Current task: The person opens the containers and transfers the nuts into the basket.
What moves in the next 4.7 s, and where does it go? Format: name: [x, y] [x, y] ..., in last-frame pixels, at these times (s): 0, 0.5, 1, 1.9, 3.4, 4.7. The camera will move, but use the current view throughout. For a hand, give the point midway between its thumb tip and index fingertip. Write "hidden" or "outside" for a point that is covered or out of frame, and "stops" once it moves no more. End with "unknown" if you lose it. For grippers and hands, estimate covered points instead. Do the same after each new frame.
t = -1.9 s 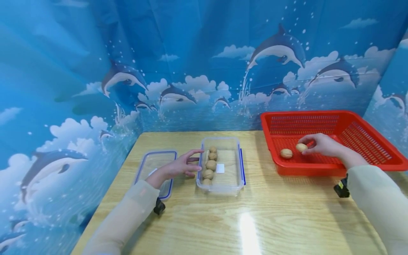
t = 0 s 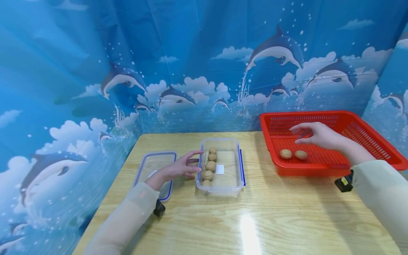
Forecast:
walnut: [207, 184] [207, 184] [207, 184] [207, 184] [208, 184] [216, 172]
right hand: [292, 138] [266, 140] [241, 152] [211, 178] [205, 186] [213, 175]

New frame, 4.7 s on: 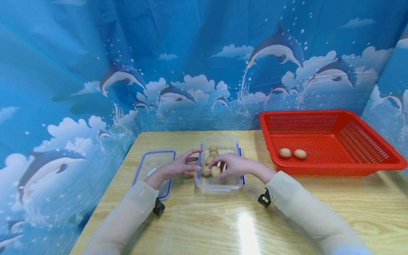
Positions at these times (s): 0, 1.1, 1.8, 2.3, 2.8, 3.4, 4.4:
walnut: [215, 171] [270, 140] [310, 138] [320, 142] [313, 147] [312, 154] [311, 154]
right hand: [213, 174] [266, 143] [305, 139] [316, 143] [310, 149] [308, 155] [300, 138]

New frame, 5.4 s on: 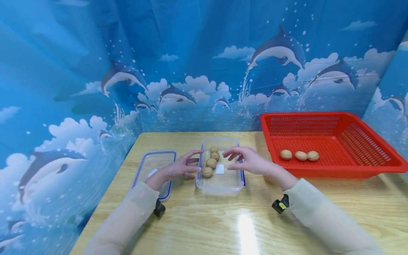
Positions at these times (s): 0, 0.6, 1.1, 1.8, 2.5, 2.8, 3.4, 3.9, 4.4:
walnut: [207, 172] [207, 172] [206, 175] [207, 179] [209, 178] [212, 175] [233, 158] [266, 144] [301, 140]
right hand: [225, 162] [211, 172] [207, 175] [206, 179] [208, 180] [211, 177] [232, 159] [265, 146] [299, 140]

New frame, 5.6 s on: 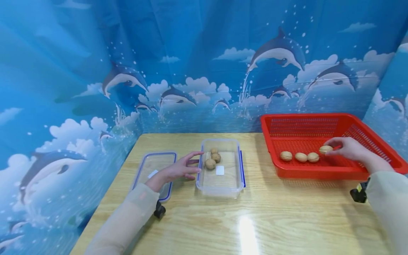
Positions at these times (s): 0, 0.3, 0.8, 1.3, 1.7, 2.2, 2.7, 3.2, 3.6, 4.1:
right hand: [325, 151] [324, 155] [323, 157] [325, 149] [303, 140] [266, 143] [229, 153] [214, 159] [211, 161] [210, 166]

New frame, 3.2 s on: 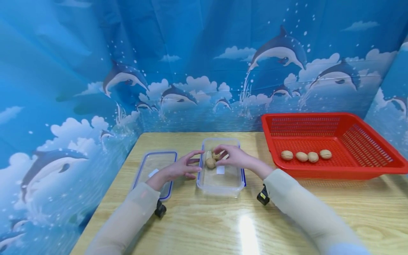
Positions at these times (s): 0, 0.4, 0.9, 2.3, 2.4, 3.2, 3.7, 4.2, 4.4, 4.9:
walnut: [210, 164] [210, 164] [211, 165] [213, 164] [216, 162] [259, 139] [291, 134] [299, 138] [297, 141] [294, 146]
right hand: [214, 158] [211, 161] [210, 165] [212, 166] [214, 163] [257, 139] [289, 134] [296, 139] [295, 143] [292, 146]

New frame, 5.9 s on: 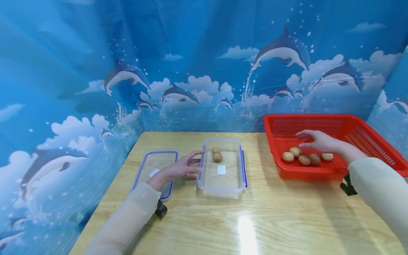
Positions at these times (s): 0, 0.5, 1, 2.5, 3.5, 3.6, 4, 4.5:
walnut: [217, 157] [217, 157] [217, 157] [216, 161] [217, 162] [217, 161] [222, 156] [242, 151]
right hand: [297, 142] [277, 138] [243, 148] [215, 160] [215, 163] [216, 162] [221, 158] [241, 152]

